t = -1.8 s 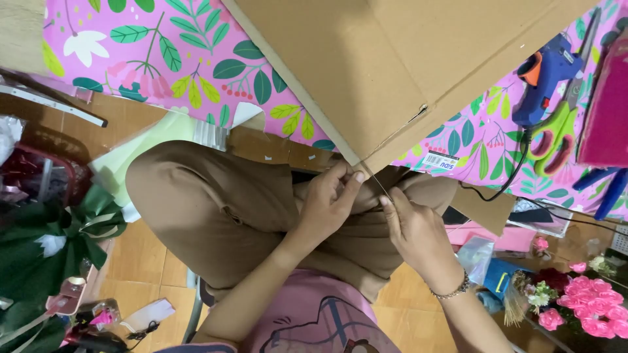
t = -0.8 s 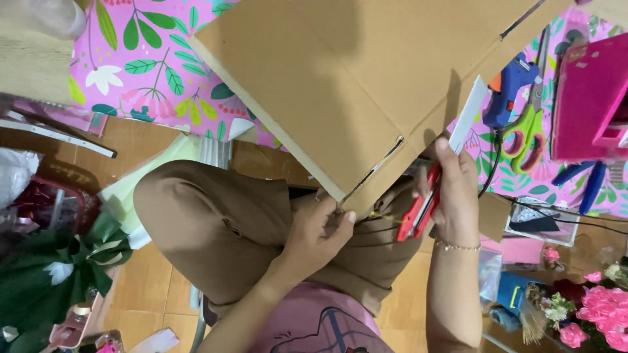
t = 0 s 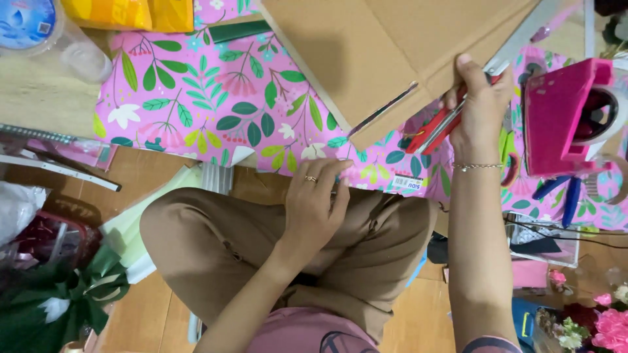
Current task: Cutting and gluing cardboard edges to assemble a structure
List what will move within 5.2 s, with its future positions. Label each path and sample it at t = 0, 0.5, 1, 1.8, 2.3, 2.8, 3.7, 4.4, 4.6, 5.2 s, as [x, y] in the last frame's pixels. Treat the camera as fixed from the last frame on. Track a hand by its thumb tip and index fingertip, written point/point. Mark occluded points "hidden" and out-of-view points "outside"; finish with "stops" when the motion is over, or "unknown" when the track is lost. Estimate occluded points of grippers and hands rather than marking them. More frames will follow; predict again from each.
large brown cardboard sheet: [392, 44] [369, 42] [361, 50] [358, 55] [360, 60] [360, 59] [362, 49] stops
red utility knife: [466, 103] [427, 163] [380, 175] [378, 174] [386, 184] [384, 188] [377, 177] [381, 184] [380, 180] [378, 178]
left hand: [344, 182]/[348, 162] [353, 149]/[334, 139] [350, 153]/[334, 140] [346, 149]/[334, 141] [346, 149]/[335, 144] [347, 149]/[336, 145] [348, 145]/[340, 140] stops
right hand: [467, 60]/[477, 58] [428, 136]/[412, 163] [371, 174]/[384, 183] [374, 170]/[384, 181] [382, 182]/[394, 193] [380, 188]/[384, 184] [373, 175]/[377, 172] [382, 185]/[386, 181] [381, 187]/[387, 173] [378, 182]/[383, 169]

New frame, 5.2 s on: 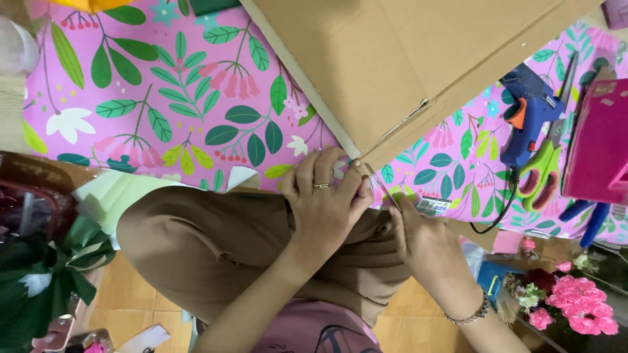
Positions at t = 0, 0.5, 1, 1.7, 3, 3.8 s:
large brown cardboard sheet: [395, 51] [394, 44] [392, 43] [393, 42] [389, 47] outside
red utility knife: [395, 206] [389, 200] [393, 207] [387, 194] [402, 217] [560, 170]
left hand: [358, 172]/[354, 164] [363, 176]/[353, 173] [361, 176]/[352, 176] [355, 173]/[347, 170] [365, 177]/[352, 177] [358, 197]/[357, 175]
right hand: [395, 212]/[402, 195] [385, 202]/[393, 196] [393, 213]/[398, 201] [388, 200]/[395, 185] [399, 225]/[406, 216] [529, 182]/[558, 163]

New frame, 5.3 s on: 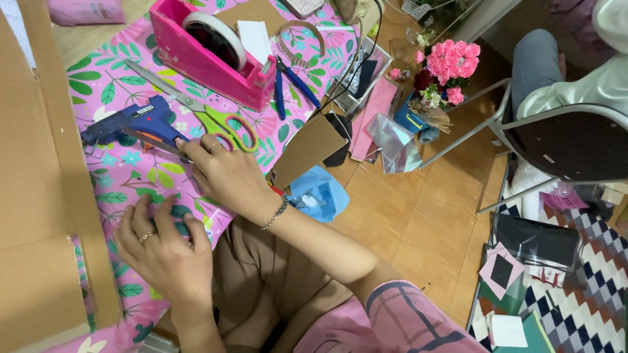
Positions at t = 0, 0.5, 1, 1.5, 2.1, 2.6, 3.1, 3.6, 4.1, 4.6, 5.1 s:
large brown cardboard sheet: [37, 181] [37, 181] [37, 181] [37, 181] [37, 181] [37, 181] [37, 181] [50, 191] [61, 177] [74, 172] [81, 180]
red utility knife: [191, 160] [192, 159] [194, 116] [211, 114] [346, 28] [338, 32] [221, 178] [138, 323] [133, 314] [132, 311] [138, 312]
blue hot glue gun: [142, 122] [142, 122] [146, 116] [178, 108] outside outside hidden hidden hidden hidden hidden
left hand: [184, 219]/[169, 201] [185, 217]/[170, 198] [184, 208]/[160, 194] [177, 201]/[140, 188] [176, 204]/[138, 190] [167, 214]/[135, 203] outside outside [88, 352]/outside [90, 347]/outside [90, 346]/outside
right hand: [199, 167]/[185, 140] [197, 164]/[185, 137] [178, 153]/[189, 129] [206, 143]/[215, 123] [323, 21]/[328, 26] [320, 14]/[335, 14] [210, 166]/[204, 163] [128, 333]/[149, 317] [127, 324]/[157, 303] [133, 319]/[160, 296] [132, 323]/[167, 299]

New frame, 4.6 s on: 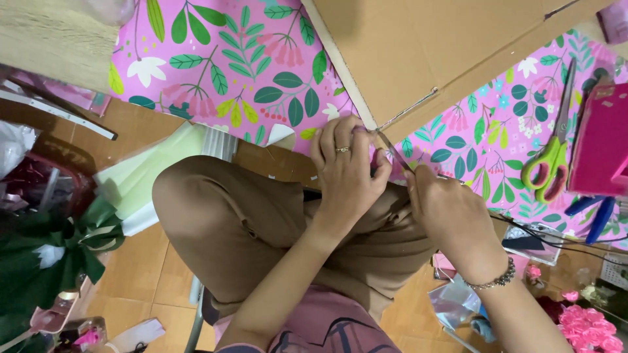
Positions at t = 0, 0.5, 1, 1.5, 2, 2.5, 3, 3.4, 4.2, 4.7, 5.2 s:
large brown cardboard sheet: [427, 41] [418, 47] [421, 45] [419, 42] [416, 49] [423, 50] [422, 50] [422, 52] [425, 52] [429, 43] [430, 50]
red utility knife: [408, 171] [413, 178] [416, 186] [409, 184] [409, 174] [407, 185] [407, 190] [409, 182] [407, 193] [403, 176] [405, 183]
left hand: [381, 149]/[368, 139] [380, 147]/[369, 143] [381, 145]/[370, 146] [383, 145]/[377, 136] [386, 145]/[376, 133] [390, 157]/[375, 145] [390, 156]/[377, 147] [386, 156]/[379, 147] [388, 158]/[375, 146] stops
right hand: [410, 178]/[426, 192] [413, 181]/[425, 200] [416, 187]/[424, 203] [408, 186]/[413, 182] [410, 174]/[411, 177] [406, 183]/[410, 179] [406, 194]/[410, 188] [407, 185]/[413, 177] [404, 197]/[410, 191] [398, 176]/[405, 176] [399, 186]/[408, 189]

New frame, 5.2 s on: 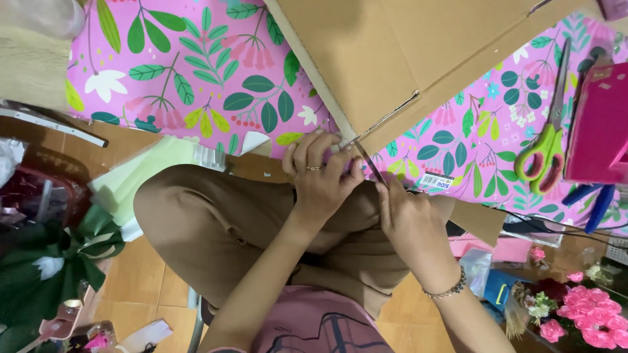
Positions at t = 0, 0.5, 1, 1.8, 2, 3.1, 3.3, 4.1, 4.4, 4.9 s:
large brown cardboard sheet: [397, 47] [391, 42] [399, 55] [395, 76] [390, 74] [390, 74] [390, 70] [381, 87] [383, 90] [379, 96]
red utility knife: [385, 184] [385, 182] [385, 185] [382, 192] [408, 210] [389, 214] [393, 213] [392, 216] stops
left hand: [362, 157]/[348, 151] [362, 160]/[354, 151] [363, 162]/[354, 151] [356, 158]/[347, 153] [335, 180]/[337, 172] [347, 168]/[325, 146] [349, 166]/[332, 151] [349, 190]/[347, 180] [350, 192]/[352, 181] [355, 193]/[359, 186]
right hand: [378, 188]/[389, 189] [379, 185]/[391, 183] [377, 186]/[387, 178] [381, 198]/[387, 190] [406, 210]/[402, 221] [380, 209]/[376, 222] [384, 210]/[382, 228] [384, 211]/[377, 228] [384, 209]/[377, 228] [390, 218]/[375, 237]

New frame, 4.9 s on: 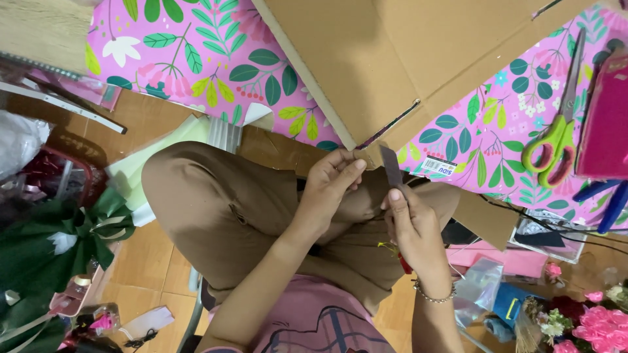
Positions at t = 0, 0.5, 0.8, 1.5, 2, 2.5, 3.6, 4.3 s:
red utility knife: [397, 194] [391, 199] [391, 202] [386, 201] [382, 213] [381, 194] [399, 203] [381, 184]
left hand: [364, 163]/[369, 159] [365, 163]/[371, 174] [362, 167]/[365, 172] [364, 164]/[367, 181] [362, 165]/[364, 181] [362, 166]/[363, 181] [365, 175]/[349, 180] [366, 169]/[353, 169]
right hand: [398, 191]/[382, 212] [392, 197]/[382, 213] [386, 206]/[383, 212] [383, 190]/[375, 221] [380, 185]/[369, 218] [374, 178]/[371, 205] [401, 182]/[382, 189] [376, 163]/[368, 186]

